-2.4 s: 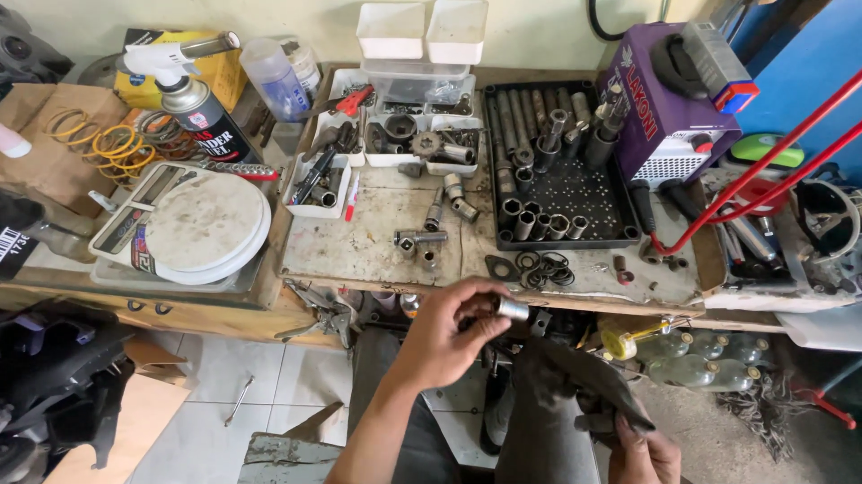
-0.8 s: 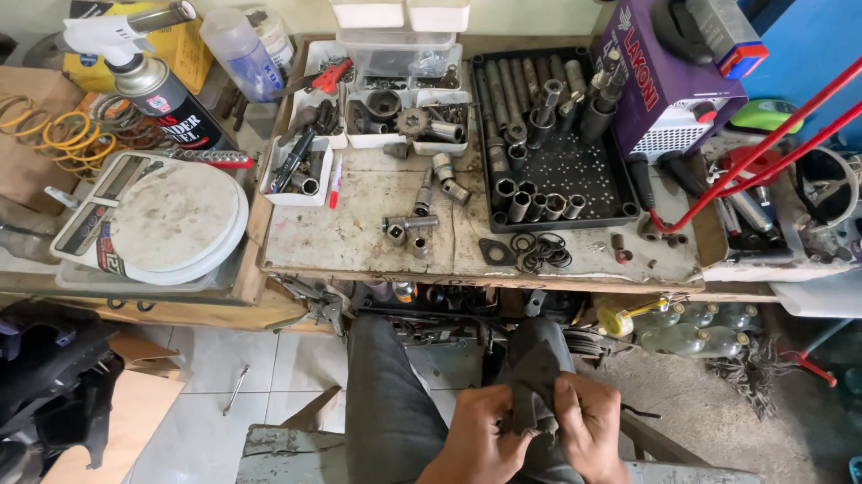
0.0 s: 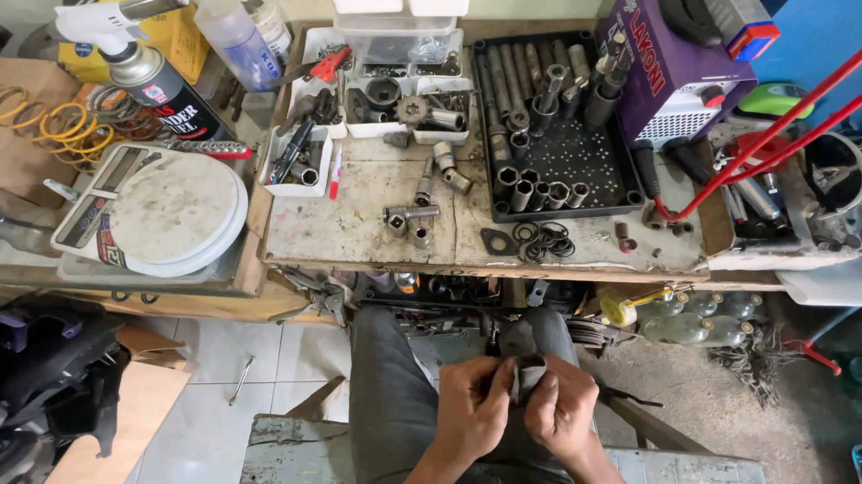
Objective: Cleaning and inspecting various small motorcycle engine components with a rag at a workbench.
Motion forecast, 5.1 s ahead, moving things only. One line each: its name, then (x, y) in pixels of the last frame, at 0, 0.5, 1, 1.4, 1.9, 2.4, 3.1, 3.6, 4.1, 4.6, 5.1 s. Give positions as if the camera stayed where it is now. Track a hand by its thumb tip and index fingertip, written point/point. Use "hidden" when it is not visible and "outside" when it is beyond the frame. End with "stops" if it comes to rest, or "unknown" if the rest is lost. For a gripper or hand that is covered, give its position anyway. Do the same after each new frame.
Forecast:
dark gray rag: (520, 366) (510, 363) (536, 343) (531, 363) (519, 380) (517, 393) (520, 392) (525, 392) (527, 391) (520, 395) (513, 396)
short chrome socket: hidden hidden (495, 358) (493, 355) (496, 357) (502, 361) (508, 360) (510, 359) (512, 361) stops
left hand: (514, 372)/(510, 390) (472, 342)/(504, 367) (475, 349)/(498, 357) (473, 347)/(497, 349) (475, 348)/(500, 349) (481, 352)/(506, 352) (497, 361)/(510, 349) (506, 367)/(510, 347) (505, 364)/(516, 347) (506, 366)/(513, 340) (497, 368)/(504, 343)
right hand: (544, 371)/(537, 399) (525, 372)/(537, 346) (534, 367)/(540, 361) (548, 373)/(553, 374) (529, 384)/(534, 352) (526, 381)/(528, 359) (533, 381)/(531, 365) (526, 388)/(525, 365) (534, 382)/(545, 355) (526, 384)/(524, 364) (522, 389)/(525, 377)

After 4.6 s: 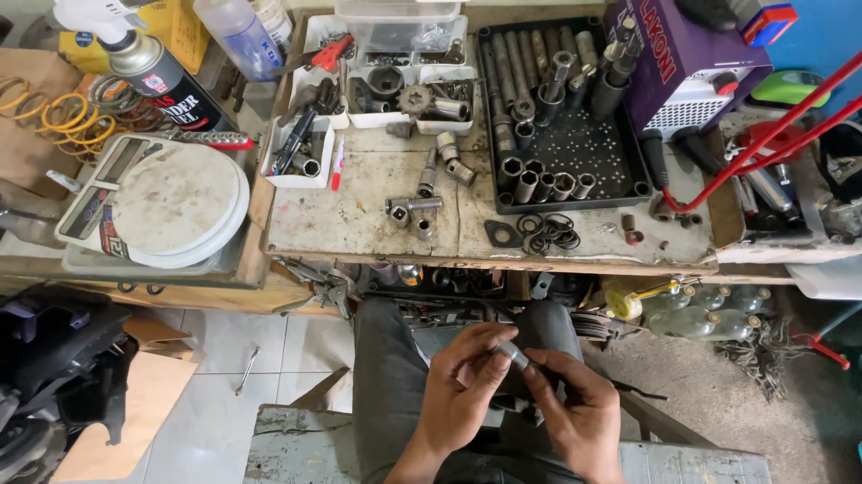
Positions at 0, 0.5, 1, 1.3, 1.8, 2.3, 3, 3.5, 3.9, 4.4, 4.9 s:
dark gray rag: (523, 389) (516, 390) (508, 391) (517, 394) (510, 393) (507, 388) (516, 384) (515, 382) (512, 389) (511, 365) (515, 381)
short chrome socket: (513, 355) (509, 358) (506, 357) (513, 360) (508, 357) (508, 356) (510, 350) (502, 351) (496, 349) (480, 357) (482, 364)
left hand: (508, 360)/(515, 334) (498, 362)/(506, 337) (492, 360)/(505, 343) (509, 365)/(514, 350) (505, 368)/(507, 337) (500, 362)/(505, 339) (498, 361)/(504, 348) (500, 359)/(502, 336) (499, 360)/(497, 321) (494, 374)/(495, 342) (498, 374)/(501, 356)
right hand: (528, 378)/(527, 358) (525, 383)/(527, 370) (520, 384)/(520, 343) (526, 387)/(524, 367) (526, 384)/(524, 370) (522, 381)/(524, 371) (534, 371)/(537, 345) (526, 377)/(524, 362) (517, 375)/(512, 360) (529, 374)/(528, 354) (510, 383)/(504, 372)

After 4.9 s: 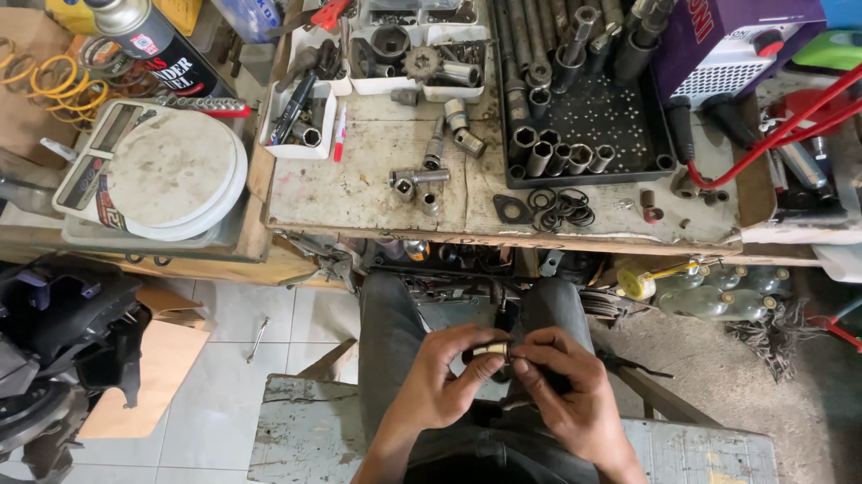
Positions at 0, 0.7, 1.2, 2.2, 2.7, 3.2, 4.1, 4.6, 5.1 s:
dark gray rag: (523, 367) (517, 367) (507, 368) (516, 375) (519, 369) (528, 370) (536, 385) (533, 381) (530, 384)
short chrome socket: (489, 350) (484, 344) (480, 345) (494, 345) (501, 344) (504, 347) (504, 354) (505, 351) (509, 348)
left hand: (506, 362)/(509, 341) (498, 355)/(502, 338) (493, 356)/(497, 340) (506, 361)/(503, 335) (498, 352)/(511, 337) (506, 357)/(510, 337) (511, 374)/(512, 351) (507, 359)/(516, 334) (505, 368)/(504, 316)
right hand: (518, 369)/(512, 357) (506, 377)/(501, 348) (514, 368)/(499, 353) (519, 366)/(522, 352) (523, 366)/(521, 348) (522, 370)/(517, 356) (527, 380)/(525, 368) stops

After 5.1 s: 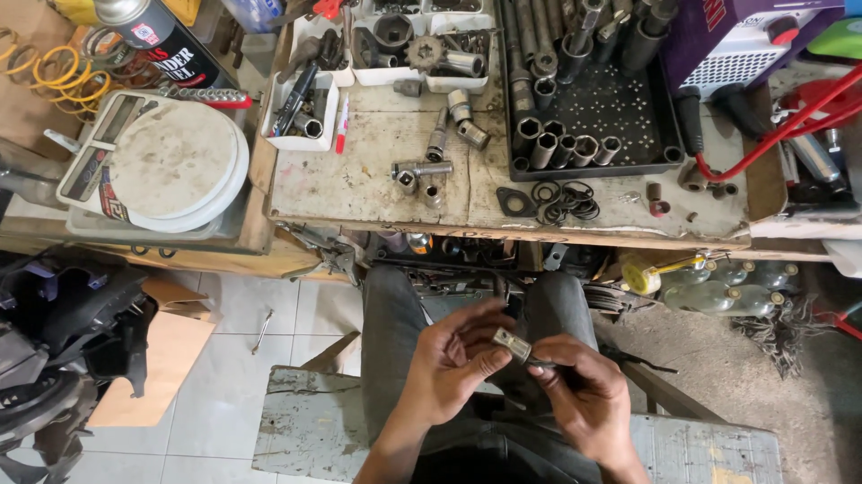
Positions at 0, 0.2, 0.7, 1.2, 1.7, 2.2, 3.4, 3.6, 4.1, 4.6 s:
left hand: (507, 363)/(506, 311) (508, 363)/(512, 325) (508, 358)/(513, 335) (503, 364)/(505, 327) (505, 362)/(508, 341) (502, 366)/(507, 314) (505, 352)/(514, 334) (508, 356)/(519, 341) (501, 354)/(491, 292) (507, 342)/(511, 347)
right hand: (533, 372)/(533, 362) (536, 372)/(533, 358) (531, 362)/(525, 348) (531, 376)/(523, 366) (527, 370)/(523, 354) (535, 366)/(535, 342) (532, 372)/(540, 339) (533, 365)/(542, 334) (527, 364)/(521, 338) (518, 373)/(518, 344)

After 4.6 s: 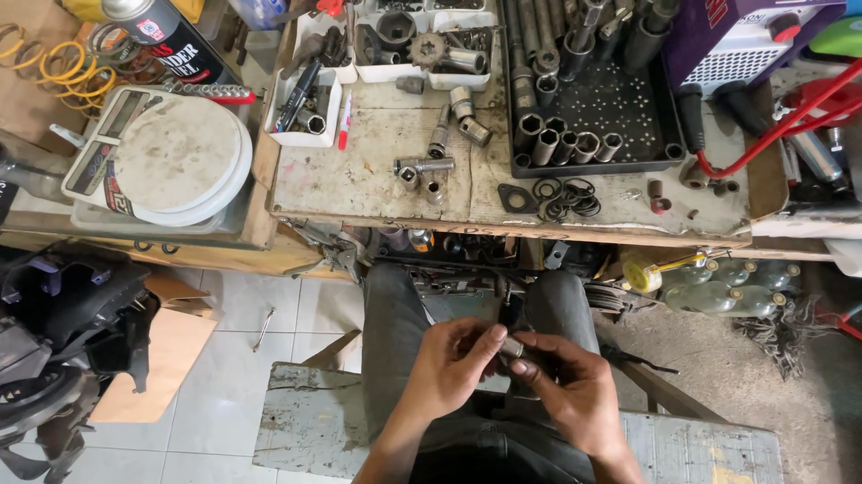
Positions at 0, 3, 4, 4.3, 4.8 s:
dark gray rag: (521, 370) (521, 351) (539, 357) (541, 374) (548, 337)
short chrome socket: (509, 347) (495, 344) (498, 331) (516, 349) (614, 271)
left hand: (506, 339)/(510, 344) (513, 358)/(520, 340) (505, 348)/(510, 313) (514, 350)/(513, 319) (541, 375)/(537, 381)
right hand: (517, 370)/(518, 341) (643, 470)/(618, 425) (564, 353)/(565, 337) (511, 380)/(514, 338) (608, 296)/(614, 262)

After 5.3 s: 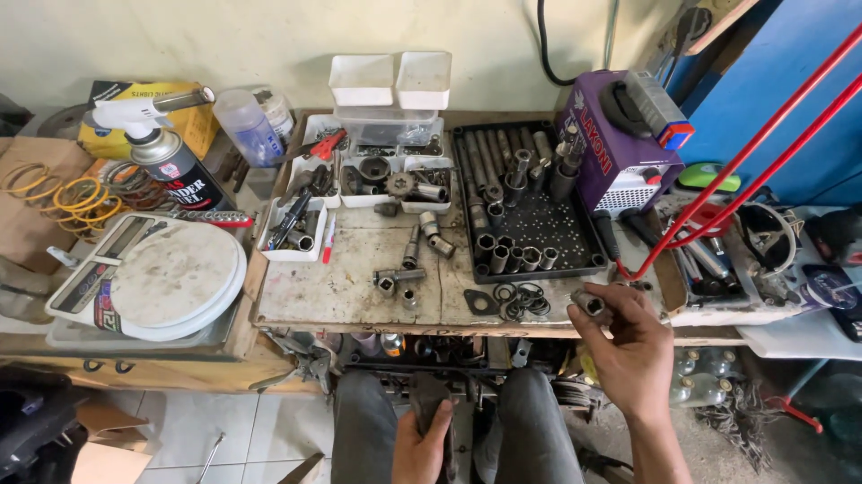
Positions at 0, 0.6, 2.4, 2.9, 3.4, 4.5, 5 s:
dark gray rag: (428, 401) (460, 435) hidden hidden (502, 430) (558, 426) (559, 429)
short chrome socket: (590, 304) (595, 273) (584, 266) (564, 267) stops
wide chrome socket: (430, 223) (430, 223) (430, 223) (430, 223) (430, 223) hidden (450, 247)
left hand: (446, 409)/(451, 417) (474, 440)/(467, 441) unknown
right hand: (574, 315)/(583, 292) (581, 288)/(589, 255) (570, 274)/(579, 249) (557, 294)/(561, 250) (506, 462)/(504, 395) (577, 449)/(580, 418) (584, 451)/(585, 416)

